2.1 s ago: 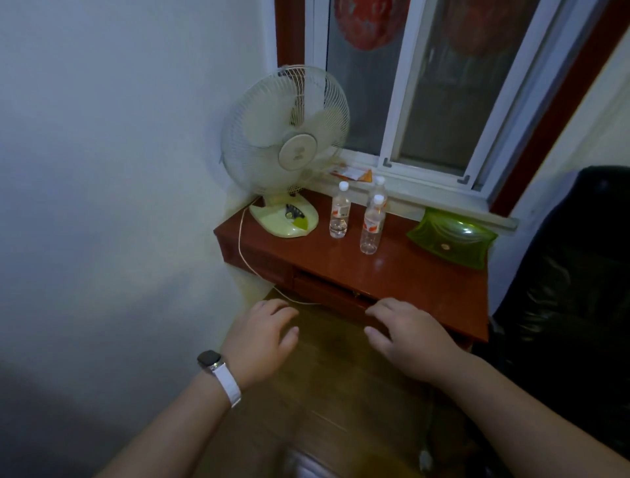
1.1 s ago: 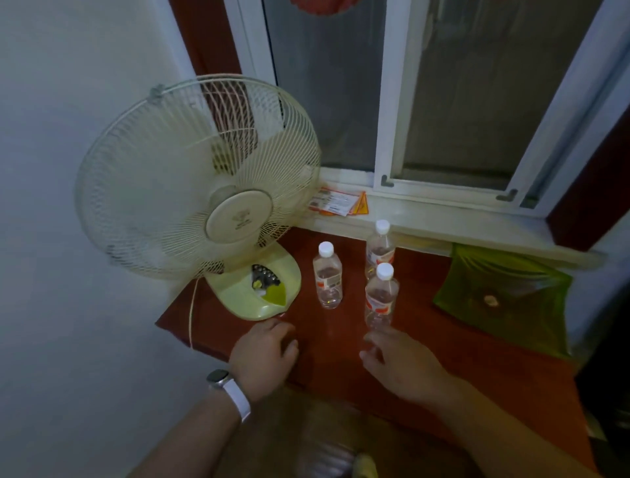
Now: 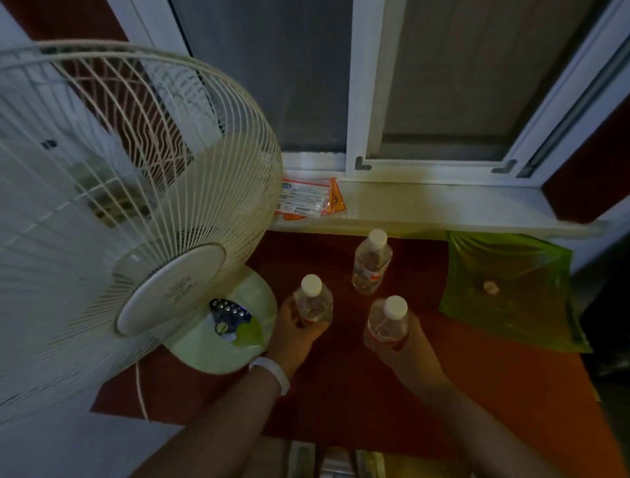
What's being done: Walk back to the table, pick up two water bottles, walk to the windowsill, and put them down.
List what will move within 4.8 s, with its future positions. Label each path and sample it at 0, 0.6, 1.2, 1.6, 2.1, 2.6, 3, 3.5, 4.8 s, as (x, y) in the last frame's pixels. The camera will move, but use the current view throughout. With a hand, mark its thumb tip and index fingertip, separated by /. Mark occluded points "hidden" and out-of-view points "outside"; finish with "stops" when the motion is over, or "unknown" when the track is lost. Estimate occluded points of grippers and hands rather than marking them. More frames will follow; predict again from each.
clear water bottle with white cap and red label: (314, 304) (322, 293) (377, 315) (495, 396) outside hidden hidden hidden hidden
clear water bottle with white cap and red label: (387, 324) (384, 309) (456, 352) outside outside hidden hidden hidden hidden
left hand: (326, 326)/(307, 296) (337, 312)/(323, 286) (384, 340)/(384, 302) (497, 430)/(503, 379) outside unknown
right hand: (370, 340)/(384, 310) (365, 328)/(389, 304) (420, 363)/(463, 347) outside outside unknown

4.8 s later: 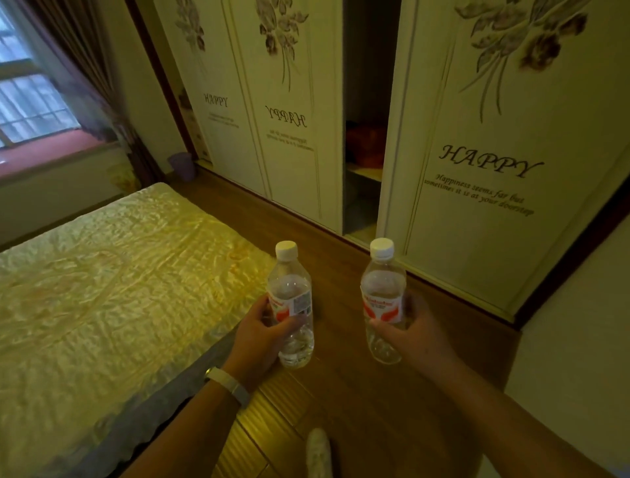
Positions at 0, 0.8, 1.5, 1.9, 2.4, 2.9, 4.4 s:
clear water bottle with white cap and red label: (290, 306) (294, 172) (307, 127) (285, 127) (247, 112) (216, 112) (142, 95)
clear water bottle with white cap and red label: (384, 301) (347, 164) (345, 123) (317, 114) (274, 102) (243, 101) (167, 86)
left hand: (304, 319)/(293, 296) (301, 179)/(295, 169) (315, 129)/(305, 125) (291, 129)/(284, 125) (253, 114)/(245, 110) (222, 114)/(215, 111) (147, 97)/(141, 93)
right hand: (369, 322)/(387, 292) (338, 175)/(350, 159) (340, 127)/(346, 121) (312, 120)/(318, 113) (271, 106)/(275, 101) (241, 103)/(243, 101) (165, 88)/(168, 87)

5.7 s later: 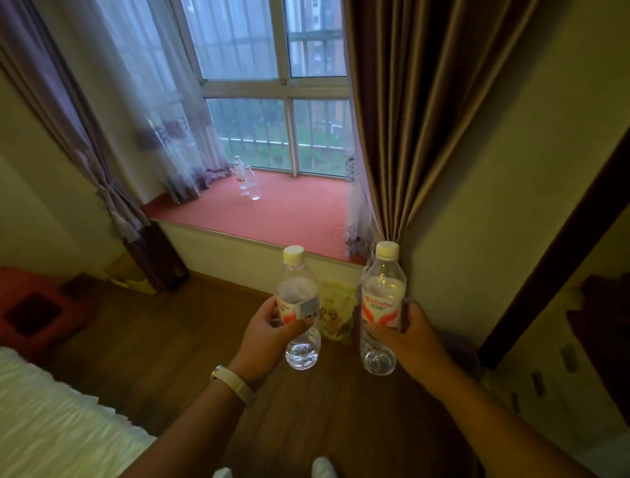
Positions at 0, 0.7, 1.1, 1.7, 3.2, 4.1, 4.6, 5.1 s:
clear water bottle with white cap and red label: (298, 309) (225, 191) (189, 187) (157, 153) (183, 140) (210, 156) (226, 178) (226, 181)
clear water bottle with white cap and red label: (382, 309) (272, 179) (225, 164) (191, 141) (193, 124) (213, 145) (230, 167) (233, 173)
left hand: (308, 324)/(299, 300) (238, 203)/(231, 195) (200, 199)/(191, 192) (166, 163)/(159, 161) (187, 148)/(188, 146) (210, 163)/(214, 161) (228, 184)/(229, 181) (229, 187)/(229, 187)
right hand: (365, 325)/(384, 301) (275, 206)/(286, 197) (230, 191)/(238, 185) (196, 165)/(202, 160) (203, 147)/(210, 144) (220, 168)/(228, 165) (234, 189)/(242, 184) (234, 192)/(243, 194)

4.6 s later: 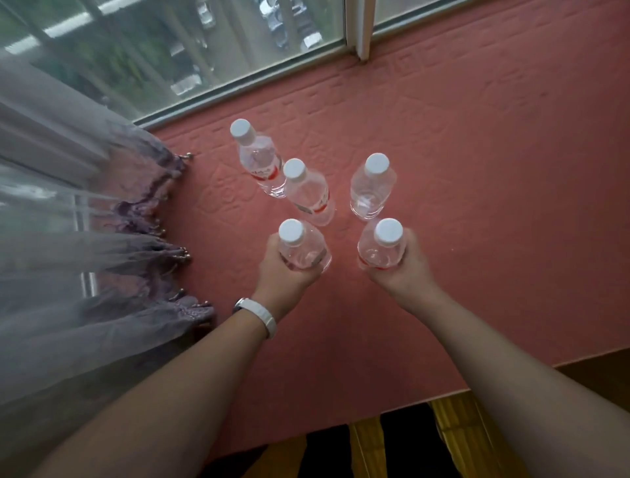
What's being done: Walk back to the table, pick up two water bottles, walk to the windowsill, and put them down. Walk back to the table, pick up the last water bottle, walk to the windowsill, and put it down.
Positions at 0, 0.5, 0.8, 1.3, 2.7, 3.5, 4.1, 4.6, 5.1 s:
clear water bottle with white cap and red label: (302, 246) (309, 256) (333, 257) (333, 257) (333, 257) hidden hidden hidden hidden
clear water bottle with white cap and red label: (381, 244) (379, 247) (401, 253) (401, 253) (401, 253) hidden hidden hidden hidden
left hand: (325, 262)/(298, 240) (333, 266)/(311, 252) (315, 286)/(286, 241) (274, 292)/(252, 245) unknown
right hand: (364, 266)/(385, 237) (365, 269)/(377, 247) (373, 271)/(389, 226) (422, 235)/(418, 186) unknown

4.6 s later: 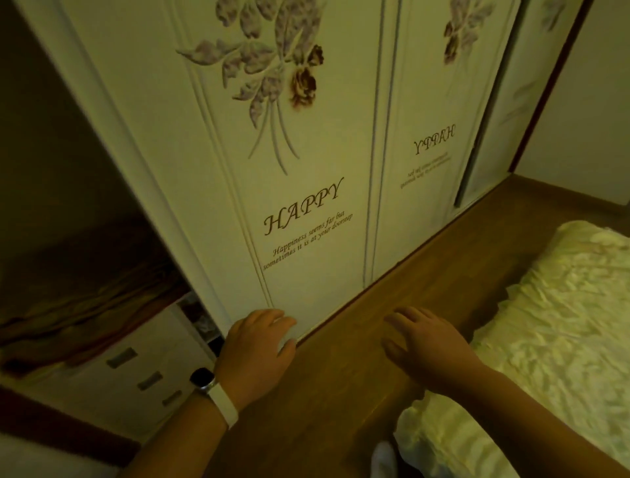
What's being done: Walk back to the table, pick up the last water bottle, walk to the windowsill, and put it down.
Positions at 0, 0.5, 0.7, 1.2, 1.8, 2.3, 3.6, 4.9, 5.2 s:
left hand: (294, 335)/(295, 314) (385, 212)/(382, 207) (401, 199)/(402, 191) (429, 155)/(430, 154) (476, 139)/(480, 137) (539, 110)/(539, 110) (596, 79)/(599, 79) outside outside
right hand: (379, 339)/(380, 313) (440, 222)/(439, 213) (461, 197)/(461, 198) (466, 164)/(473, 160) (504, 151)/(513, 153) (575, 120)/(582, 121) (619, 89)/(629, 90) outside outside

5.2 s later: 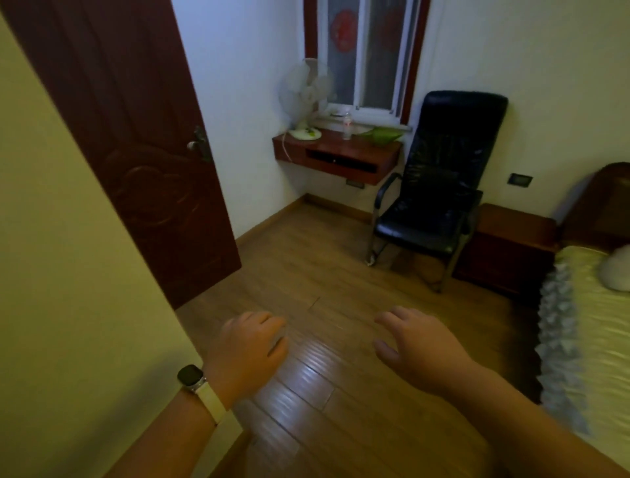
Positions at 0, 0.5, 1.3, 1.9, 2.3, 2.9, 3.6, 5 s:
left hand: (285, 335)/(282, 333) (321, 238)/(319, 234) (343, 180)/(340, 181) (334, 137)/(333, 139) (331, 135)/(330, 136) (339, 116)/(339, 116) (329, 113)/(331, 114) (348, 121)/(346, 124)
right hand: (368, 339)/(368, 314) (378, 241)/(378, 235) (384, 179)/(385, 175) (357, 139)/(359, 135) (353, 135)/(353, 134) (358, 115)/(358, 115) (345, 111)/(347, 112) (349, 125)/(352, 129)

